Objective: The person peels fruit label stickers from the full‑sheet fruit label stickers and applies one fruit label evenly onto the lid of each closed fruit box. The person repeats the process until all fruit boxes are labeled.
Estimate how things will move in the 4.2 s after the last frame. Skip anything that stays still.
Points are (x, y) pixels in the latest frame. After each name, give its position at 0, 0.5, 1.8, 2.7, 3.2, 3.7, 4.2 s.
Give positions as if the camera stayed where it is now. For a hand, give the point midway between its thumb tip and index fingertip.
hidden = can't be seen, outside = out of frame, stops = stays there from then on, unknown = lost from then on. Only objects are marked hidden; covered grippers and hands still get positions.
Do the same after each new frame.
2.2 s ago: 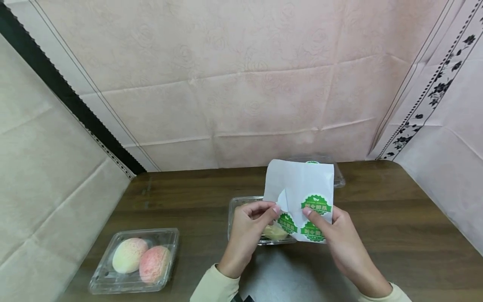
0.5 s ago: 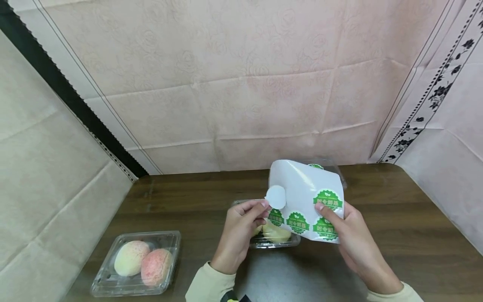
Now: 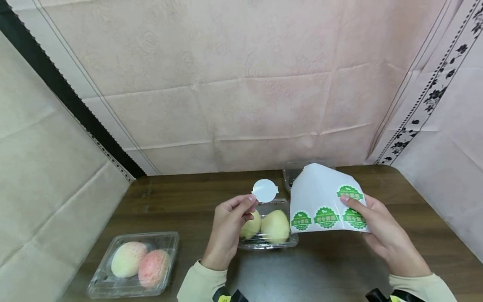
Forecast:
white sheet of green fruit labels: (326, 201) (337, 221) (330, 228) stops
round green fruit label sticker: (265, 190) (264, 190) (262, 206) (265, 202) (271, 204) (269, 211) (266, 213)
left hand: (254, 198) (253, 198) (252, 214) (265, 217) (257, 208) (252, 215) (253, 216)
right hand: (339, 196) (353, 214) (291, 225) (266, 219) (271, 218) (280, 213) (276, 215)

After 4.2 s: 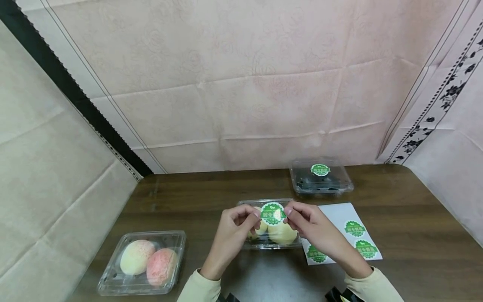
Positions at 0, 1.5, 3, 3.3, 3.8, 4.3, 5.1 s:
left hand: (260, 217) (255, 219) (253, 218) (253, 216) (246, 204) (245, 205) (237, 204)
right hand: (283, 216) (274, 215) (276, 217) (276, 217) (285, 207) (285, 203) (296, 200)

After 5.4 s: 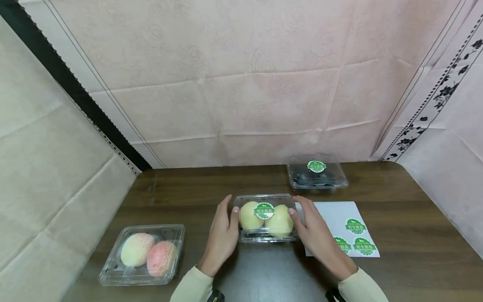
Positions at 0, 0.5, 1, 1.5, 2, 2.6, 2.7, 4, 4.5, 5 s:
round green fruit label sticker: (264, 211) (264, 211) (264, 211) (264, 211) (264, 211) (264, 211) (264, 211) (261, 204) (257, 192) (258, 184)
clear box of yellow pears: (266, 219) (266, 219) (266, 219) (266, 219) (266, 219) (266, 219) (266, 219) (262, 212) (259, 200) (259, 191)
left hand: (234, 202) (259, 239) (273, 241) (268, 220) (249, 210) (232, 214) (231, 215) (230, 217) (229, 204) (232, 196)
right hand: (289, 203) (275, 232) (261, 225) (261, 207) (283, 197) (297, 206) (297, 208) (290, 209) (285, 198) (285, 193)

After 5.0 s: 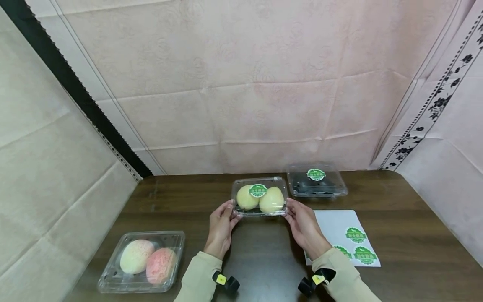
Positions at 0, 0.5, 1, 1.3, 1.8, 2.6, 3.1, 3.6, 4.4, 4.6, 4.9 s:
round green fruit label sticker: (258, 190) (259, 184) (260, 180) stops
clear box of yellow pears: (260, 198) (260, 191) (261, 187) stops
left hand: (232, 202) (233, 195) (233, 190) (234, 192) (235, 190) (235, 189) (231, 193) (218, 196) (173, 231) (158, 233) (147, 241)
right hand: (285, 200) (285, 199) (282, 197) (283, 195) (283, 193) (282, 193) (287, 198) (283, 205) (234, 236) (221, 241) (205, 249)

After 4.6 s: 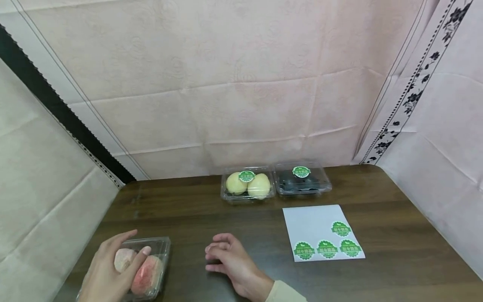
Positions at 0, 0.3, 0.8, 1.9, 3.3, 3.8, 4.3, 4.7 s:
clear box of pink peaches: (127, 269) (127, 269) (129, 269) (132, 268) (134, 268) (137, 268) (144, 265) (150, 263)
left hand: (142, 240) (130, 249) (118, 257) (119, 256) (99, 257) unknown
right hand: (208, 244) (192, 253) (175, 258) (160, 266) (164, 264) (167, 263) (173, 259) (179, 256)

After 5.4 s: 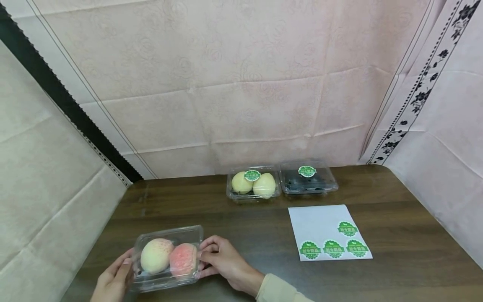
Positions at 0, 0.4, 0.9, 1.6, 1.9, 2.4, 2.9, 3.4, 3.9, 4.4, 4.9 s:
clear box of pink peaches: (167, 258) (172, 258) (178, 256) (186, 255) (191, 255) (202, 251) (212, 247) (218, 247) (227, 245) (237, 243) (244, 241)
left hand: (129, 253) (135, 252) (142, 251) (152, 252) (157, 255) (167, 252) (179, 248) (184, 248) (194, 247) (204, 242) (211, 239)
right hand: (196, 252) (201, 252) (207, 250) (216, 248) (221, 247) (231, 243) (241, 240) (247, 240) (257, 239) (266, 238) (273, 236)

